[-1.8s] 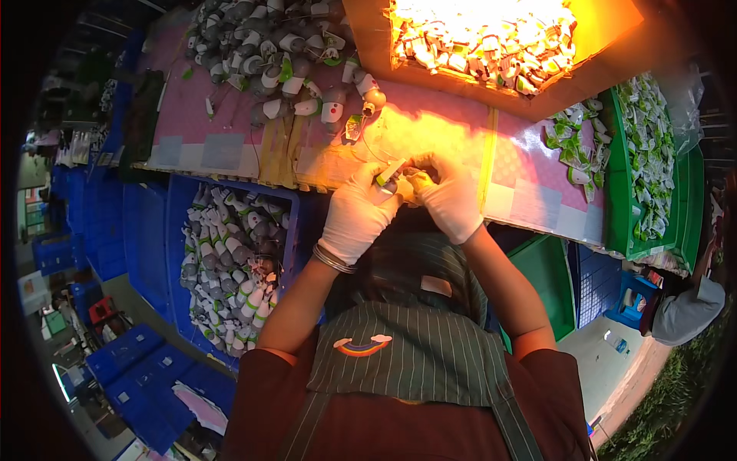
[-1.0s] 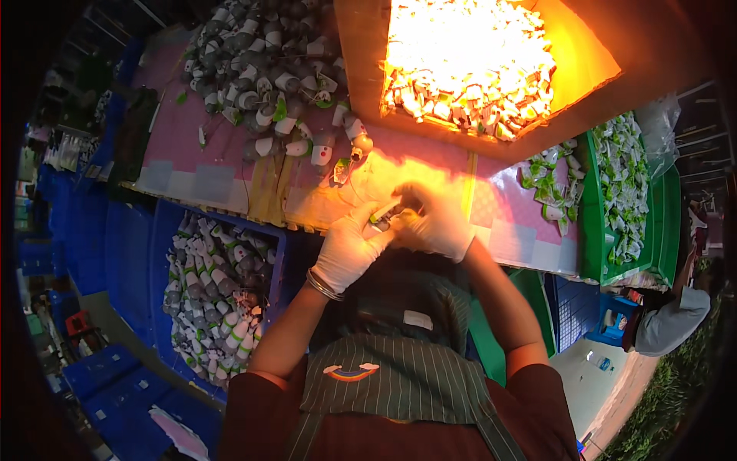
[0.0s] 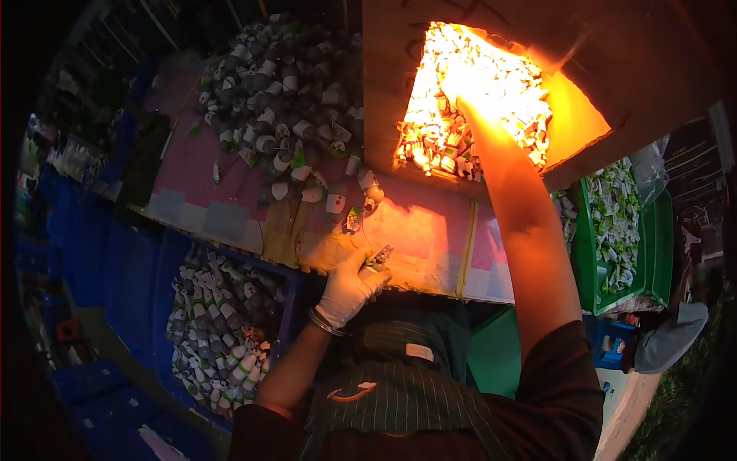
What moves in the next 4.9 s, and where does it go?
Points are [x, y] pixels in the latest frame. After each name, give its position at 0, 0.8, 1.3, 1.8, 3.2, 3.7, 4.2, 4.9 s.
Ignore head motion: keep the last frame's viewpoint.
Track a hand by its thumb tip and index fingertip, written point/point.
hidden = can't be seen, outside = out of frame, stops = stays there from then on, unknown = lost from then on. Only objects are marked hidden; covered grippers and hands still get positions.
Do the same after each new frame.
grey and white toy figure with green band: [373, 264] [367, 269] [349, 289] [379, 258] [406, 273] [419, 274] [407, 271] [409, 268]
white toy head: hidden hidden hidden [406, 267] [437, 251] [442, 248] [431, 242] [429, 239]
left hand: [388, 274]/[384, 258] [381, 278]/[374, 257] [370, 291]/[365, 276] [392, 251]/[385, 241] [412, 283]/[407, 263] [417, 283]/[416, 260] [411, 277]/[405, 267] [416, 277]/[408, 269]
right hand: [429, 75]/[434, 73] [408, 39]/[408, 39] [463, 92]/[468, 91] [406, 264]/[410, 258] [420, 259]/[419, 240] [424, 259]/[422, 243] [547, 252]/[558, 243] [474, 241]/[480, 234]

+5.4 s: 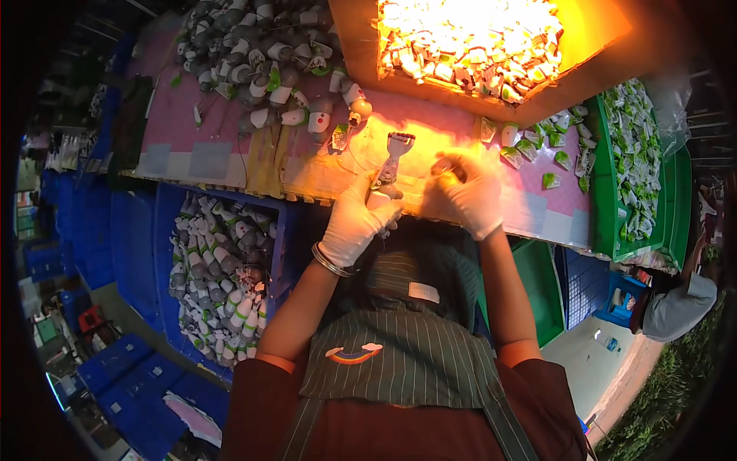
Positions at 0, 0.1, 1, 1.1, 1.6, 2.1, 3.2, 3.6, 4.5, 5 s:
grey and white toy figure with green band: [383, 190] [384, 192] [384, 197] [387, 199] [372, 215] [350, 270] [201, 161] stops
grey and white toy figure with green band: [357, 101] [357, 101] [357, 101] [357, 101] [357, 101] [357, 101] [376, 111] [378, 192] [387, 202] [382, 205]
white toy head: [400, 144] [402, 142] [408, 153] [416, 157] [403, 201] [392, 229] [207, 126] stops
green and white shell half: [444, 171] [421, 182] [401, 181] [400, 191] hidden hidden hidden hidden hidden hidden
left hand: [400, 203]/[391, 175] [404, 204]/[396, 175] [403, 207]/[392, 170] [404, 207]/[394, 171] [387, 212]/[379, 195] [386, 242]/[389, 258] [264, 150]/[262, 140] [376, 157]/[397, 158] [402, 208]/[393, 177] [399, 215]/[394, 190]
right hand: [437, 175]/[437, 159] [412, 186]/[415, 170] [403, 188]/[400, 173] [404, 190]/[401, 178] [447, 162]/[401, 202] [401, 227]/[403, 211] [388, 125]/[385, 111] [404, 202]/[404, 189] [417, 173]/[404, 184] [407, 179]/[396, 182]

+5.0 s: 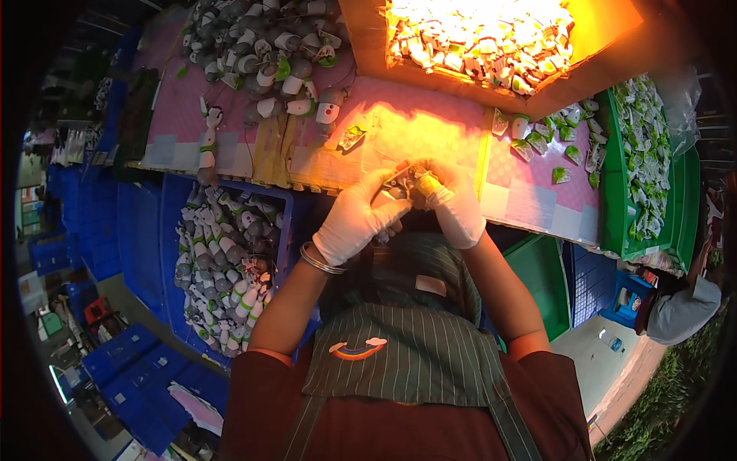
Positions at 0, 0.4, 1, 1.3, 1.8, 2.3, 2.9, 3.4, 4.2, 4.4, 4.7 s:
grey and white toy figure with green band: [389, 196] [383, 186] [381, 186] [388, 191] [384, 186] [365, 184] [371, 185] [395, 186] [386, 183] [380, 183] [385, 179]
white toy head: hidden hidden hidden hidden hidden hidden [457, 38] [430, 148] [410, 133] [404, 132] [409, 125]
green and white shell half: [500, 122] [500, 122] [500, 122] [500, 122] [500, 122] [500, 122] [500, 122] [500, 122] [495, 125] [453, 157] [414, 166]
left hand: [406, 206]/[401, 180] [391, 193]/[392, 165] [398, 197]/[391, 173] [400, 200]/[395, 169] [403, 197]/[399, 164] [389, 189]/[384, 171] [393, 187]/[392, 169] [412, 194]/[408, 170] [404, 188]/[399, 172] [403, 189]/[395, 161] [400, 185]/[384, 138]
right hand: [414, 169]/[404, 172] [405, 179]/[400, 183] [400, 178]/[394, 161] [406, 178]/[401, 165] [402, 175]/[398, 168] [484, 19]/[491, 20] [451, 50]/[446, 45] [422, 158]/[407, 148] [504, 132]/[492, 120] [451, 165]/[443, 149] [404, 180]/[405, 158]

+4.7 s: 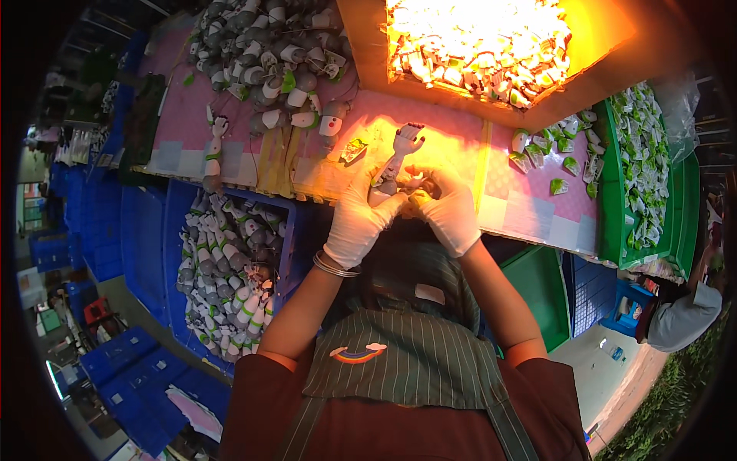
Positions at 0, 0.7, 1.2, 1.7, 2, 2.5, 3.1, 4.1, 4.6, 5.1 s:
grey and white toy figure with green band: [383, 191] [388, 201] [378, 209] [355, 253] [342, 241] [196, 164] stops
grey and white toy figure with green band: [330, 123] [330, 123] [330, 123] [330, 123] [330, 123] [330, 123] [348, 123] [385, 208] [384, 208] [385, 199]
green and white shell with wiring: [354, 151] [354, 151] [354, 151] [354, 151] [354, 151] [354, 151] [354, 151] [416, 167] [397, 190] [394, 188]
white toy head: [408, 139] [420, 157] [416, 194] [396, 214] [374, 184] [204, 134] [207, 128] stops
green and white shell half: [412, 179] [401, 193] hidden hidden hidden hidden hidden hidden hidden hidden
left hand: [399, 197]/[384, 151] [406, 210]/[399, 175] [393, 215]/[390, 194] [387, 225]/[388, 233] [366, 208]/[372, 222] [208, 153]/[201, 140] [354, 124]/[338, 112] [393, 207]/[397, 191] [398, 215]/[389, 177] [395, 206]/[397, 178]
right hand: [403, 192]/[405, 171] [399, 197]/[400, 176] [440, 171]/[406, 204] [411, 222]/[405, 212] [405, 204]/[397, 189] [429, 192]/[426, 174] [261, 396]/[244, 381] [429, 169]/[419, 168] [410, 187]/[406, 188] [413, 190]/[398, 200]

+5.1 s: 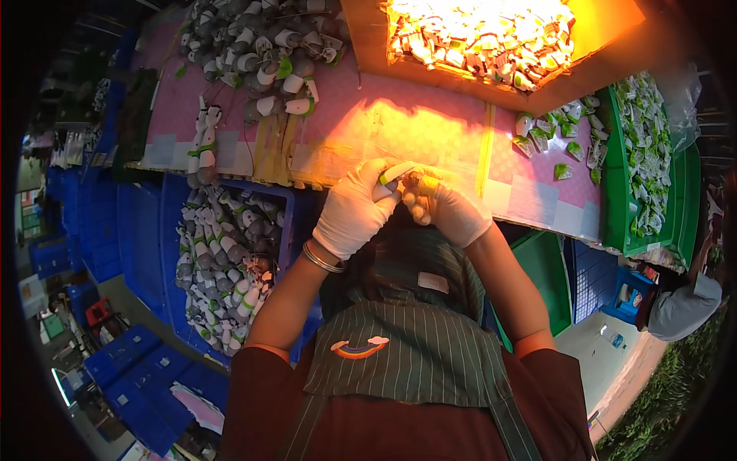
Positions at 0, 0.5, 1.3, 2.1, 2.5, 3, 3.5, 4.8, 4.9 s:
grey and white toy figure with green band: [387, 184] [383, 187] [374, 171] [378, 182] [392, 179] [396, 180] [391, 183] [400, 189] [400, 190]
green and white shell with wiring: [396, 173] [388, 175] [382, 156] [387, 165] [399, 167] [399, 168] [399, 169] hidden hidden
white toy head: hidden hidden hidden outside [429, 155] [427, 147] [421, 138] [438, 157] [435, 160]
green and white shell half: hidden hidden hidden hidden [524, 123] [524, 123] [524, 123] [415, 182] [412, 185]
left hand: [398, 192]/[400, 162] [400, 195]/[395, 175] [394, 175]/[388, 151] [395, 180]/[394, 176] [405, 186]/[403, 174] [416, 193]/[410, 174] [410, 187]/[405, 176] [418, 204]/[421, 171] [418, 206]/[419, 173]
right hand: [417, 174]/[401, 186] [408, 170]/[406, 155] [446, 51]/[447, 49] outside [412, 172]/[411, 149] [416, 163]/[409, 149] [488, 151]/[494, 136] [406, 190]/[410, 158] [400, 192]/[407, 162]

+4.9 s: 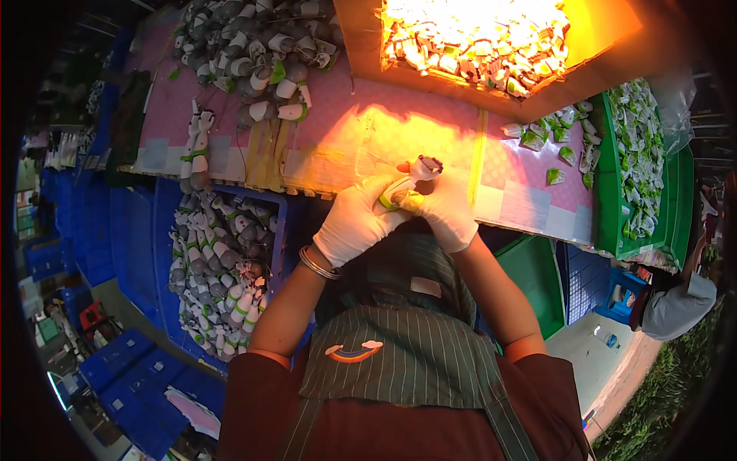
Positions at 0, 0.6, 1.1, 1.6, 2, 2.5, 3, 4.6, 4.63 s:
grey and white toy figure with green band: [200, 156] [200, 156] [200, 156] [200, 156] [205, 145] [155, 213] [182, 206] hidden hidden
grey and white toy figure with green band: [187, 158] [187, 158] [187, 158] [187, 158] [193, 139] [147, 212] [174, 203] hidden hidden
grey and white toy figure with green band: [391, 197] [377, 206] [359, 217] [230, 144] [194, 155] [149, 226] hidden hidden hidden
white toy head: [206, 120] [206, 120] [206, 120] [206, 120] [213, 119] [159, 195] [188, 190] hidden hidden
white toy head: [195, 121] [195, 121] [195, 121] [195, 121] [194, 121] [147, 198] [177, 191] hidden hidden
white toy head: [426, 167] [405, 204] [391, 186] [232, 112] hidden hidden hidden hidden hidden
left hand: [410, 212]/[410, 180] [385, 219]/[385, 201] [383, 212]/[382, 212] [245, 149]/[226, 138] [215, 153]/[193, 143] [166, 225]/[149, 215] [187, 217]/[171, 195] [386, 197]/[386, 190] [386, 199]/[385, 187]
right hand: [392, 199]/[398, 169] [403, 204]/[404, 217] [400, 199]/[393, 187] [420, 180]/[417, 165] [414, 181]/[410, 170] [436, 186]/[438, 173] [420, 184]/[415, 175] [417, 159]/[407, 150] [415, 160]/[407, 152]

